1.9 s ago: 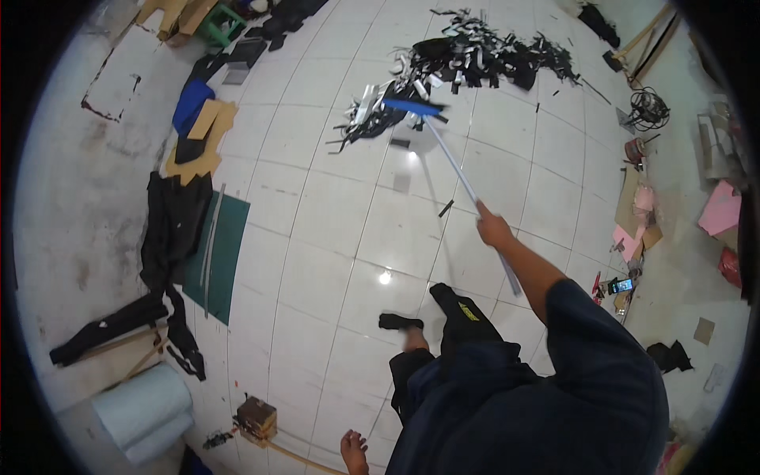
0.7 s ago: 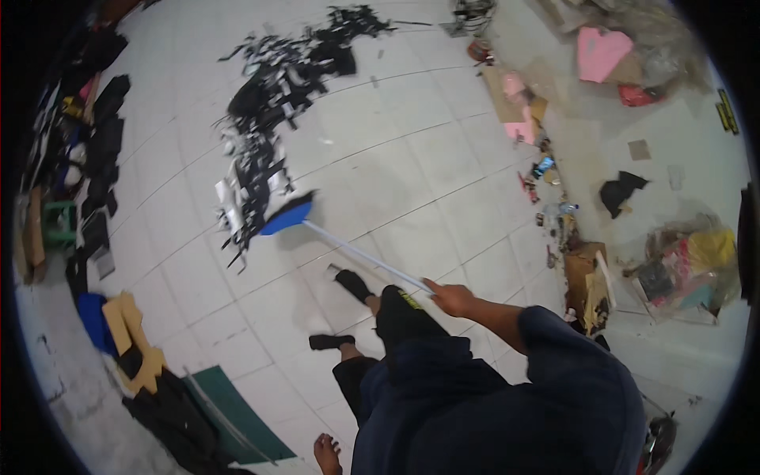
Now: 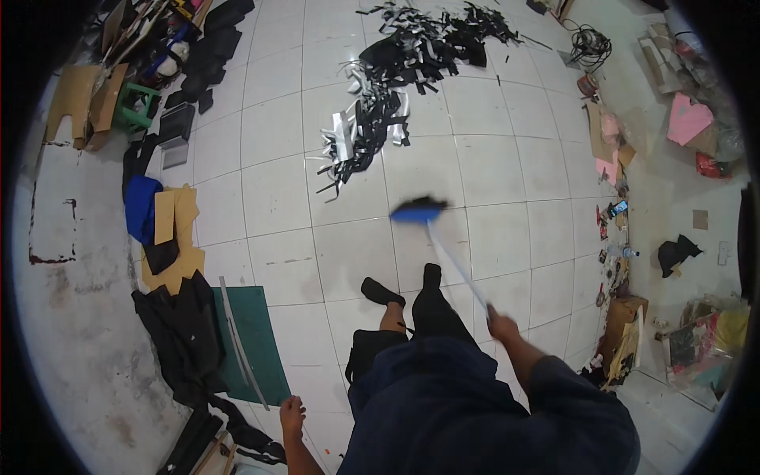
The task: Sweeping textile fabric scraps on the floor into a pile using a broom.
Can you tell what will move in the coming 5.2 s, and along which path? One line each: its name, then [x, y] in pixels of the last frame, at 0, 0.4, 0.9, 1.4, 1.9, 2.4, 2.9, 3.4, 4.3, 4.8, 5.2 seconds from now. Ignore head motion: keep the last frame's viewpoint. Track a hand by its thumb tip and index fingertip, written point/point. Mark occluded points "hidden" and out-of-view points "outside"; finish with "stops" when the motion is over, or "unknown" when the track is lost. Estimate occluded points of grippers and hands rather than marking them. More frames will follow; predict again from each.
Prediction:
blue broom with long pale handle: [457, 267] [410, 189] [329, 281] [384, 59] [412, 139] [439, 107] [463, 34] [464, 42] [422, 50] [352, 116] [340, 102]
pile of black and silver fabric scraps: [398, 69] [398, 69] [398, 69] [397, 27] [408, 2] [433, 11] [442, 11] stops
left hand: [298, 394]/[298, 394] [291, 386]/[292, 384] [313, 393]/[315, 392] [347, 344]/[348, 347] [297, 323]/[301, 326] [255, 259]/[257, 266] [344, 212]/[345, 222] [338, 156]/[333, 168] [382, 267]/[383, 275] [413, 280]/[414, 287] [361, 210]/[361, 221]
right hand: [488, 315]/[490, 299] [435, 232]/[437, 206] [354, 279]/[356, 275] [401, 72]/[406, 70] [446, 189]/[450, 172] [457, 135]/[458, 127] [479, 50]/[479, 44] [491, 64]/[489, 60] [448, 53]/[441, 51] [397, 96]/[381, 105] [372, 97]/[365, 97]

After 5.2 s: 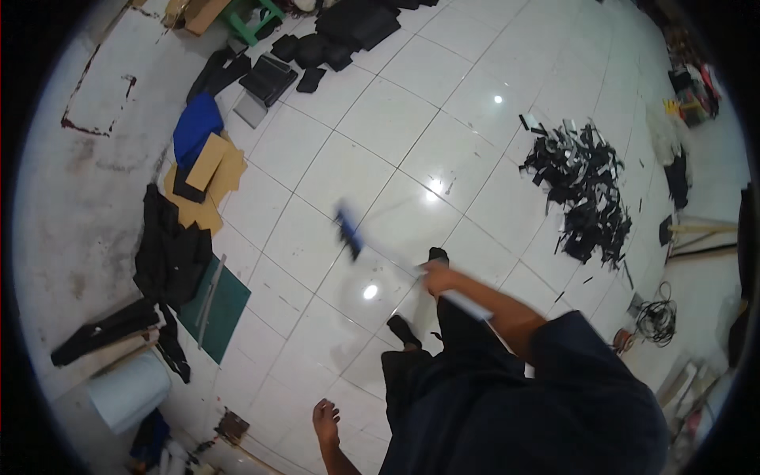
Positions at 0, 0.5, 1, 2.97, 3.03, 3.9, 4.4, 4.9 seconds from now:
blue broom with long pale handle: [401, 261] [537, 181] [320, 199] [298, 248] [302, 263] [494, 175] [434, 144] [506, 104]
left hand: [329, 401]/[327, 397] [336, 370]/[335, 369] [226, 160]/[252, 152] [188, 216]/[197, 205] [190, 229]/[201, 221] [297, 308]/[301, 312] [289, 288]/[290, 293] [304, 259]/[303, 264]
right hand: [428, 284]/[423, 278] [557, 232]/[560, 209] [502, 298]/[497, 274] [411, 268]/[415, 288] [417, 274]/[417, 286] [524, 215]/[519, 207] [454, 188]/[456, 171] [520, 127]/[519, 124]

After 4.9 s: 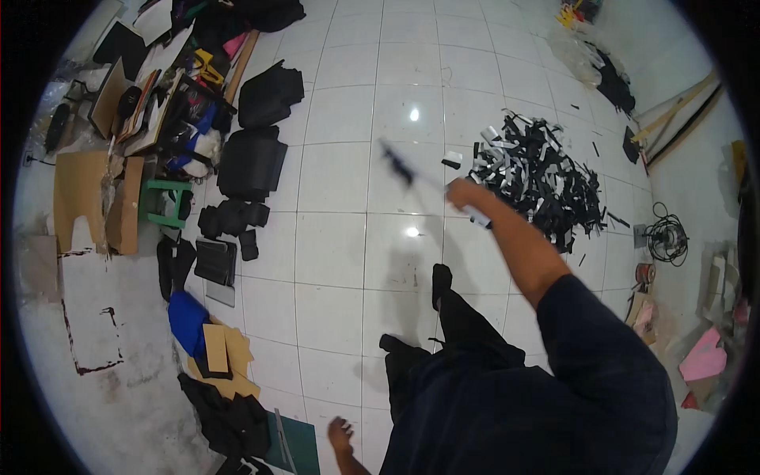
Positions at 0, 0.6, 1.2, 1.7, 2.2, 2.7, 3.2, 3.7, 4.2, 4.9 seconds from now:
blue broom with long pale handle: [433, 186] [514, 294] [584, 151] [594, 190] [568, 332] [638, 238] [625, 239] [588, 340] [601, 323] [619, 326]
pile of black and silver fabric scraps: [540, 178] [563, 185] [581, 171] [603, 159] [612, 165] [614, 149] [584, 131] stops
left hand: [337, 415]/[338, 414] [312, 316]/[311, 316] [371, 398]/[372, 398] [395, 361]/[393, 358] [398, 360]/[395, 363] [455, 377]/[446, 375] [481, 377]/[466, 377] [485, 330]/[471, 327] [465, 386]/[453, 384] [541, 405]/[535, 398]
right hand: [457, 206]/[456, 199] [514, 365]/[522, 347] [589, 174]/[589, 173] [596, 246]/[601, 234] [557, 391]/[565, 379] [635, 266]/[638, 256] [624, 271]/[623, 267] [576, 403]/[580, 397] [589, 369]/[595, 361] [623, 384]/[625, 375]

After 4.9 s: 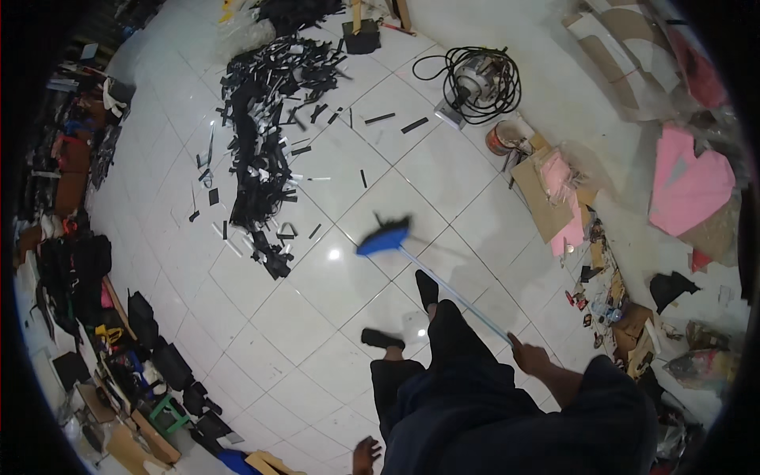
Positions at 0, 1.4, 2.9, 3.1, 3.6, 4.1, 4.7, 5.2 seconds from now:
blue broom with long pale handle: [449, 289] [363, 51] [328, 135] [316, 199] [330, 298] [229, 157] [303, 310] [298, 208]
pile of black and silver fabric scraps: [261, 137] [268, 104] [237, 144] [221, 166] [209, 173] [206, 114] [207, 117] [203, 99]
left hand: [375, 441]/[371, 434] [344, 354]/[346, 359] [405, 377]/[409, 377] [371, 415]/[375, 413] [322, 436]/[323, 434] [292, 466]/[298, 463] [200, 405]/[205, 404] [219, 393]/[225, 392]
right hand: [515, 348]/[513, 331] [395, 74]/[392, 65] [404, 152]/[408, 149] [395, 214]/[388, 197] [380, 321]/[372, 309] [242, 183]/[249, 173] [328, 374]/[335, 359] [323, 253]/[327, 239]

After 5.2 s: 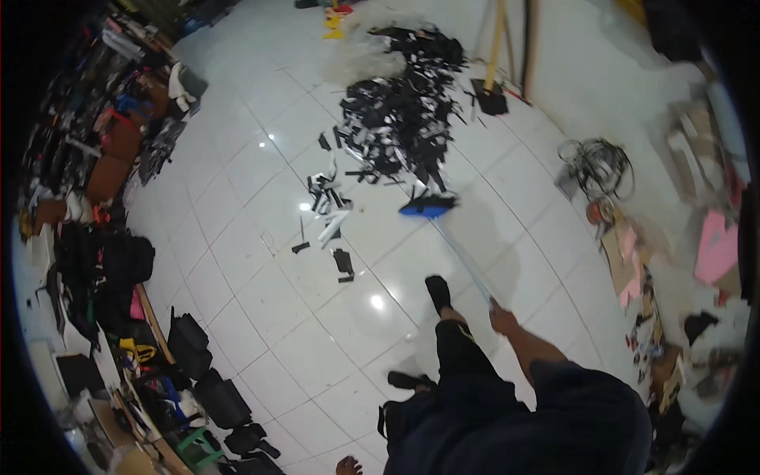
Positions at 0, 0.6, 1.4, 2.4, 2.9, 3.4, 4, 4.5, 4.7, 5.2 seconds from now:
blue broom with long pale handle: [463, 261] [440, 133] [396, 384] [356, 163] [320, 368] [301, 223] [239, 269] [285, 177] [303, 123] [269, 237]
pile of black and silver fabric scraps: [398, 119] [393, 62] [347, 222] [331, 134] [390, 90] [390, 90] [390, 90] [390, 90] [365, 80] [292, 77]
left hand: [349, 458]/[350, 456] [409, 461]/[411, 460] [467, 455]/[470, 452] [459, 444]/[463, 440] [406, 426]/[411, 423] [351, 439]/[357, 437] [312, 413]/[319, 413] [237, 350]/[245, 353] [245, 356]/[252, 359] [188, 307]/[194, 310]
right hand: [493, 308]/[493, 294] [463, 160]/[464, 151] [450, 363]/[435, 354] [388, 175]/[379, 165] [342, 357]/[335, 355] [313, 225]/[316, 226] [259, 261]/[255, 253] [305, 177]/[305, 176] [316, 146]/[319, 137] [287, 265]/[294, 255]

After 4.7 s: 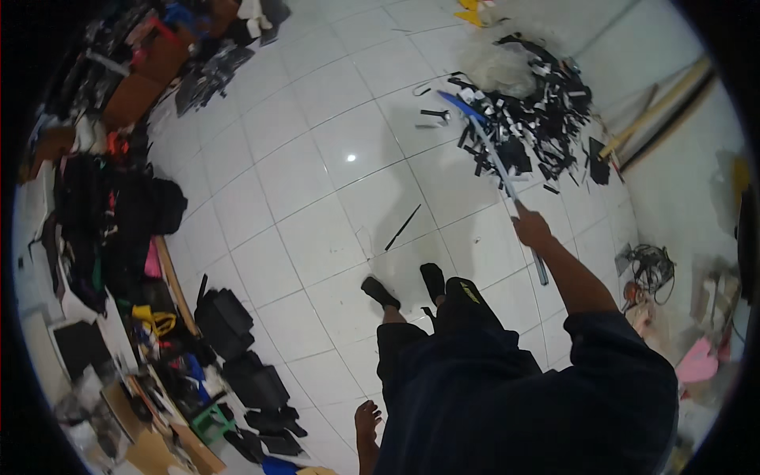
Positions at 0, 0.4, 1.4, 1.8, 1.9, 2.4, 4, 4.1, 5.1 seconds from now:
blue broom with long pale handle: [503, 176] [439, 293] [487, 241] [547, 111] [562, 89] [579, 91] [586, 123] [585, 119] [615, 78]
pile of black and silver fabric scraps: [528, 119] [516, 117] [555, 108] [559, 86] [569, 80] [578, 56] [595, 60] [595, 61] [583, 55]
crumpled clear plastic bag: [499, 68] [499, 68] [499, 68] [503, 54] [519, 47] [527, 17] [517, 28] stops
left hand: [371, 396]/[372, 395] [293, 339]/[296, 338] [289, 270]/[290, 270] [328, 240]/[327, 241] [335, 261]/[333, 262] unknown
right hand: [517, 217]/[518, 204] [475, 341]/[474, 326] [478, 290]/[487, 282] [552, 131]/[557, 132] [561, 103]/[565, 105] [577, 109]/[583, 107] [592, 146]/[593, 145] [591, 144]/[593, 142] [624, 103]/[627, 103]

